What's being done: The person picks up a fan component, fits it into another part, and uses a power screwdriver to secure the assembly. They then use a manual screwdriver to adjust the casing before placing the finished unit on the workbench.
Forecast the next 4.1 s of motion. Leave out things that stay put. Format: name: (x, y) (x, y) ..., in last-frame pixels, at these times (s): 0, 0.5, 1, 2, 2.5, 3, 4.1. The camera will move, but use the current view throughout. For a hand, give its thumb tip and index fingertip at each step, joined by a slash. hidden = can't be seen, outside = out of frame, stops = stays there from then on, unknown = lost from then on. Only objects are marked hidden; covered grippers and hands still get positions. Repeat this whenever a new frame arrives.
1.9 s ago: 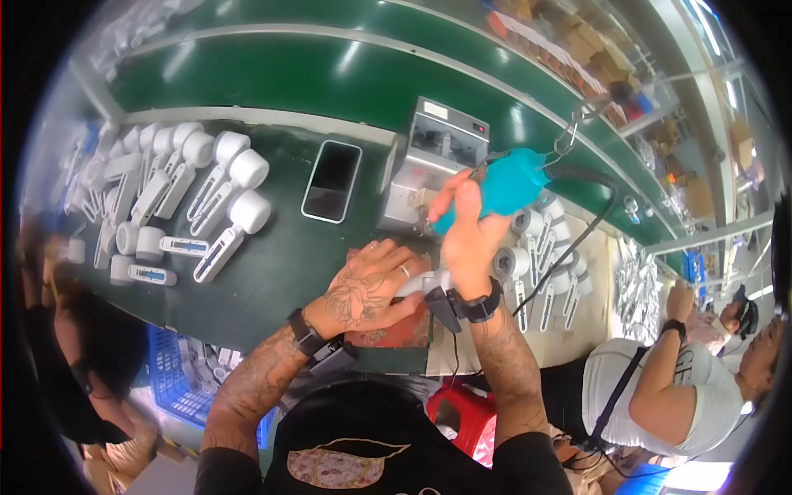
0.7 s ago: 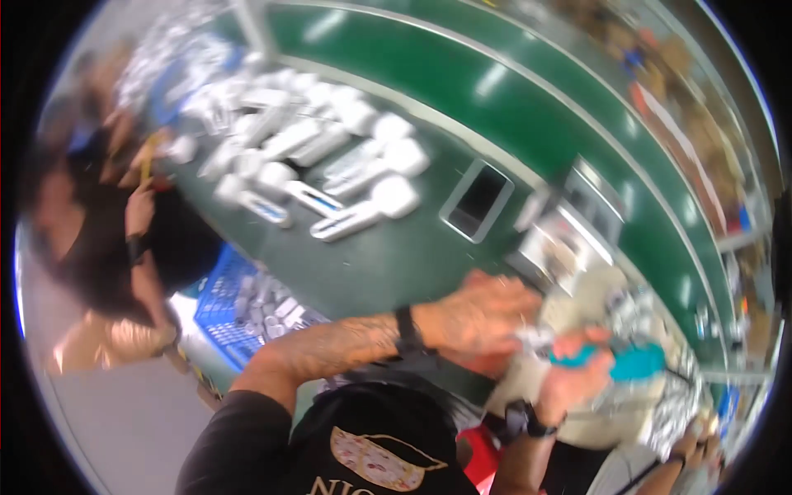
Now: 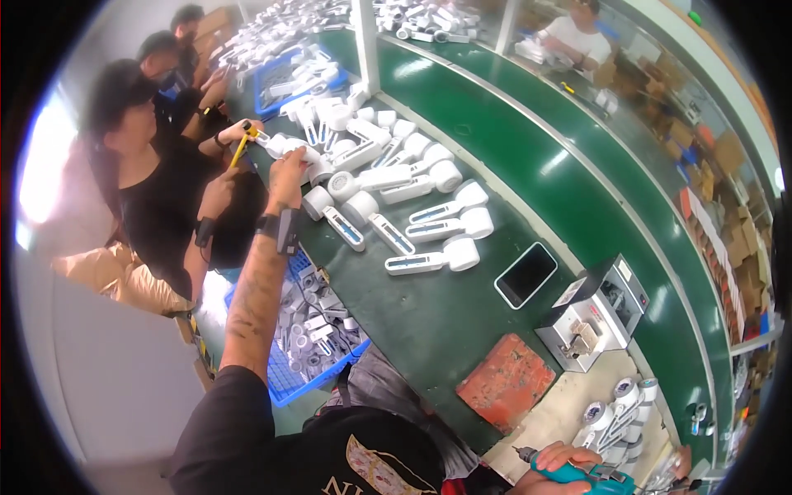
teal power screwdriver: (579, 475) outside outside (641, 352) (622, 405) (619, 399) (613, 422)
white handheld fan: (592, 424) (592, 424) (586, 423) (536, 390) (541, 393) stops
left hand: (300, 150)/(303, 146) (581, 425)/(570, 417) (575, 429)/(572, 414) (528, 404)/(552, 382) (528, 399)/(550, 381) stops
right hand: (588, 492)/(576, 452) outside/(559, 466) outside/(558, 479) (628, 334)/(618, 327) (606, 395)/(601, 375) (601, 384)/(589, 380) (600, 410)/(595, 390)

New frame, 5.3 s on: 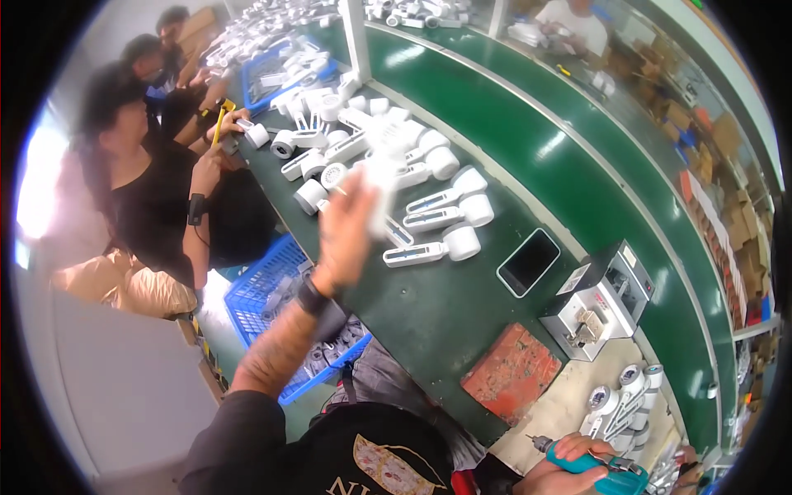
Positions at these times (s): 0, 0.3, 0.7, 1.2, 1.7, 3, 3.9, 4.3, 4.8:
teal power screwdriver: (596, 468) (590, 462) (577, 471) (576, 476) (572, 478) (572, 463) (657, 401) (651, 335) (654, 340)
white handheld fan: (381, 173) (279, 104) (294, 102) (294, 103) hidden hidden hidden hidden hidden
white handheld fan: (596, 408) (596, 408) (596, 408) (596, 408) (596, 408) (549, 401) (554, 391) (541, 378) (544, 378)
left hand: (376, 200)/(370, 175) (295, 110)/(281, 104) (313, 114)/(294, 99) (305, 107)/(283, 109) (411, 132)/(410, 109) (531, 397)/(558, 381) (535, 388)/(552, 375) (530, 391)/(546, 372) (529, 389)/(553, 368)
right hand: (606, 478)/(595, 443) (589, 466)/(571, 439) (570, 475)/(571, 441) (568, 480)/(570, 450) (550, 467)/(558, 446) (558, 472)/(559, 434) (653, 402)/(635, 363) (643, 321)/(627, 312) (639, 327)/(631, 315)

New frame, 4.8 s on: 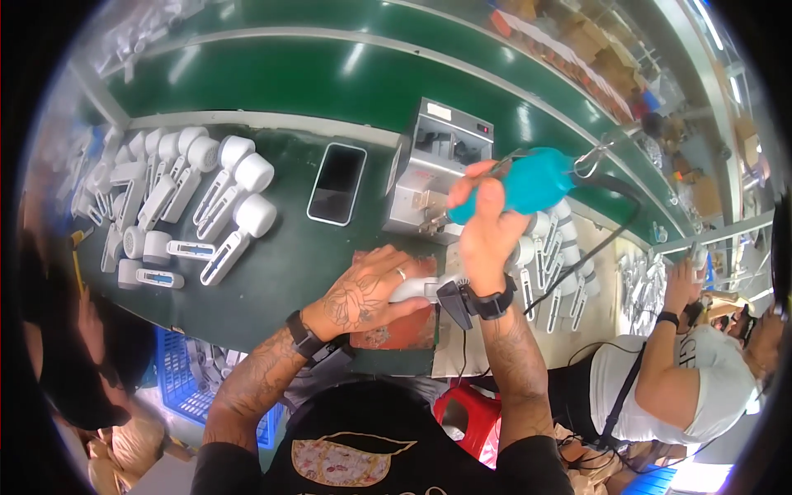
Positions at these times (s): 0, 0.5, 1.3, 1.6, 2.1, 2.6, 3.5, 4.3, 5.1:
teal power screwdriver: (522, 186) (538, 250) (521, 249) (529, 193) (541, 268) (523, 283) (549, 328) (538, 370) (548, 347)
white handheld fan: (423, 288) (433, 289) (432, 290) (430, 288) (432, 287) (429, 289) (180, 221) hidden hidden
white handheld fan: hidden hidden hidden hidden hidden hidden (521, 267) (521, 267) (456, 286)
left hand: (421, 304)/(431, 270) (422, 303)/(434, 267) (423, 302)/(433, 265) (422, 303)/(425, 280) (420, 297)/(430, 271) (416, 297)/(427, 274) (201, 259)/(186, 236) (489, 289)/(494, 266) (435, 297)/(450, 272)
right hand: (490, 182)/(476, 172) (507, 248)/(483, 227) (493, 250)/(473, 246) (500, 184)/(480, 179) (515, 268)/(490, 242) (492, 287)/(475, 268) (573, 330)/(528, 312) (512, 385)/(494, 345) (534, 360)/(507, 320)

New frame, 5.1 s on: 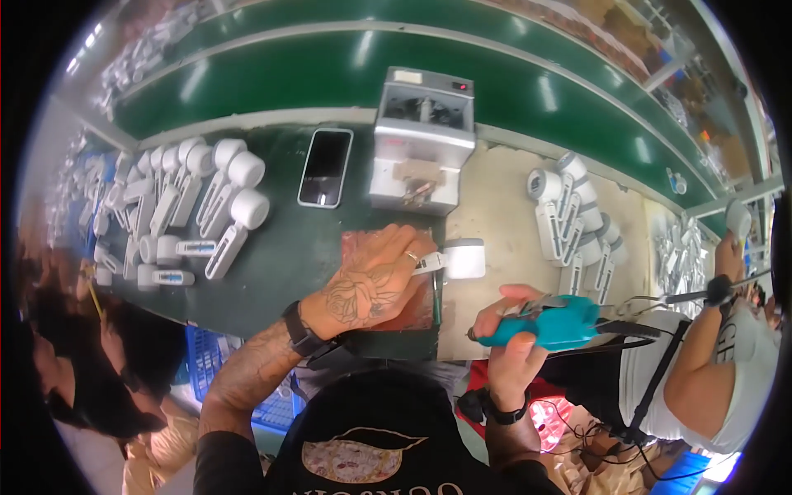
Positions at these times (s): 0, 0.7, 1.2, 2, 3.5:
teal power screwdriver: (548, 324) (479, 127) (510, 206) (489, 199) (499, 253)
white handheld fan: (445, 260) (419, 269) (430, 267) stops
right hand: (525, 341)/(502, 294) (440, 122)/(432, 128) (467, 203)/(457, 187) (456, 199)/(446, 201) (460, 257)/(461, 252)

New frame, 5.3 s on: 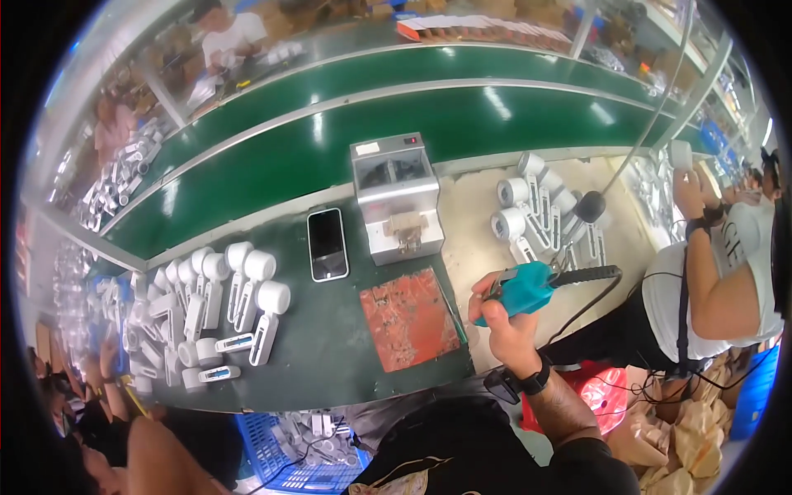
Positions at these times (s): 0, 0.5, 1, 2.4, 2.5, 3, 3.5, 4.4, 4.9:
teal power screwdriver: (520, 292) (535, 294) (538, 285) (555, 304) (567, 307) (594, 306) (552, 285) (439, 181) (486, 226)
white handheld fan: hidden hidden hidden (493, 256) (493, 256) (497, 253) (427, 280) (425, 298) (432, 296)
right hand: (487, 306)/(480, 287) (505, 307)/(494, 287) (514, 296)/(500, 279) (536, 317)/(521, 294) (547, 322)/(530, 296) (585, 334)/(551, 302) (544, 306)/(511, 300) (406, 188)/(402, 194) (454, 237)/(443, 229)

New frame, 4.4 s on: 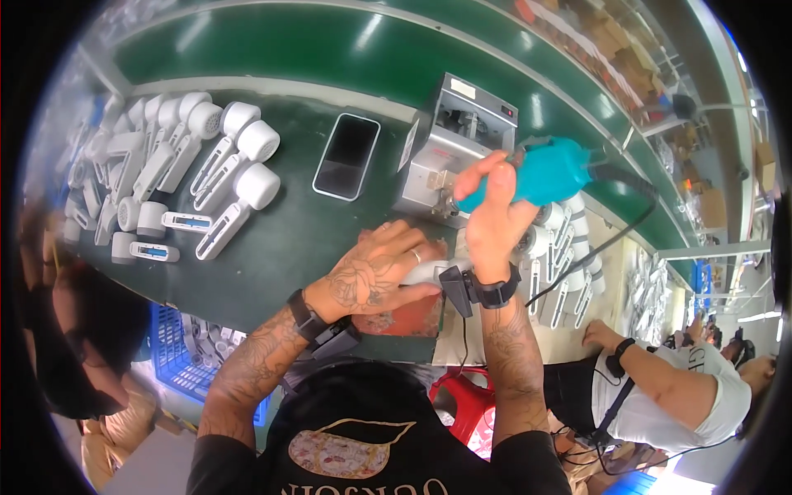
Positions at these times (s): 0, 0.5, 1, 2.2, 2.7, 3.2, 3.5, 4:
teal power screwdriver: (535, 177) (553, 251) (536, 244) (543, 274) (540, 270) (582, 319) (530, 330) (563, 344)
white handheld fan: (432, 272) (440, 274) (438, 272) (437, 273) (436, 267) (446, 318) (166, 181) (66, 194)
left hand: (431, 290)/(432, 260) (427, 289)/(431, 258) (428, 289)/(430, 257) (423, 282)/(432, 255) (422, 278)/(437, 247) (417, 320)/(435, 294) (184, 222)/(174, 196) (104, 186)/(95, 182)
right hand: (502, 161)/(483, 161) (525, 245)/(501, 221) (500, 237)/(481, 231) (517, 270)/(496, 241) (499, 273)/(484, 259) (581, 324)/(559, 283) (597, 346)/(563, 308) (553, 352)/(531, 307)

